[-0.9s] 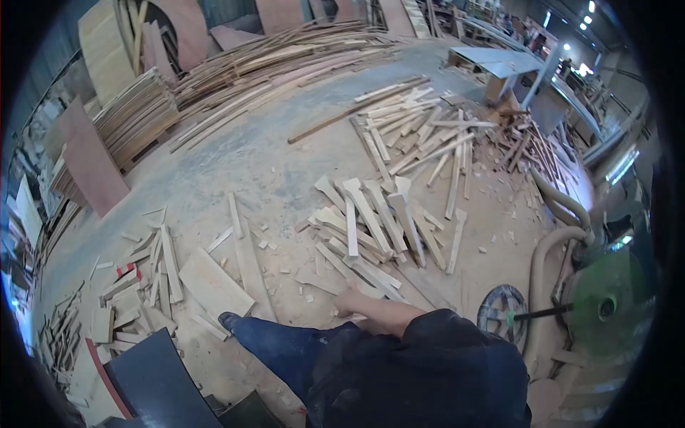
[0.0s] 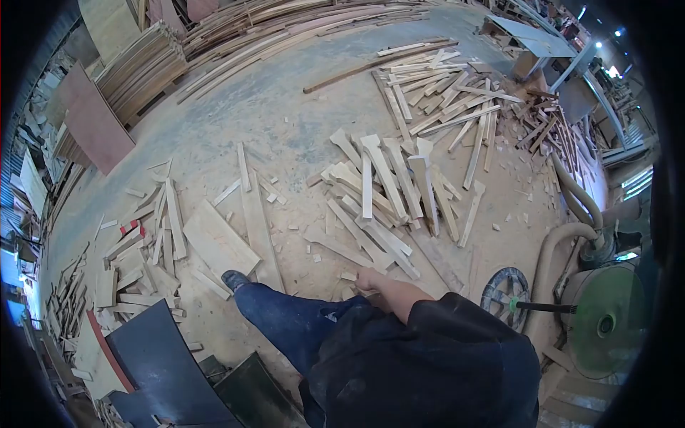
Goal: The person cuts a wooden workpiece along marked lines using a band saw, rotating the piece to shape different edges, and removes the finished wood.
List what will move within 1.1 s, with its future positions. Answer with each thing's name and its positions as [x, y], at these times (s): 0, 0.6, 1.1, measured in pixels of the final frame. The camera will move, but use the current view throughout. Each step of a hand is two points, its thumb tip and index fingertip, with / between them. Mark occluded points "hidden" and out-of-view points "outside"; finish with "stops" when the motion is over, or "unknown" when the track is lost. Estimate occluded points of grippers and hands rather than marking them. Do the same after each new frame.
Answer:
left hand: [299, 392]/[295, 391] [305, 398]/[304, 394] [314, 383]/[312, 379]

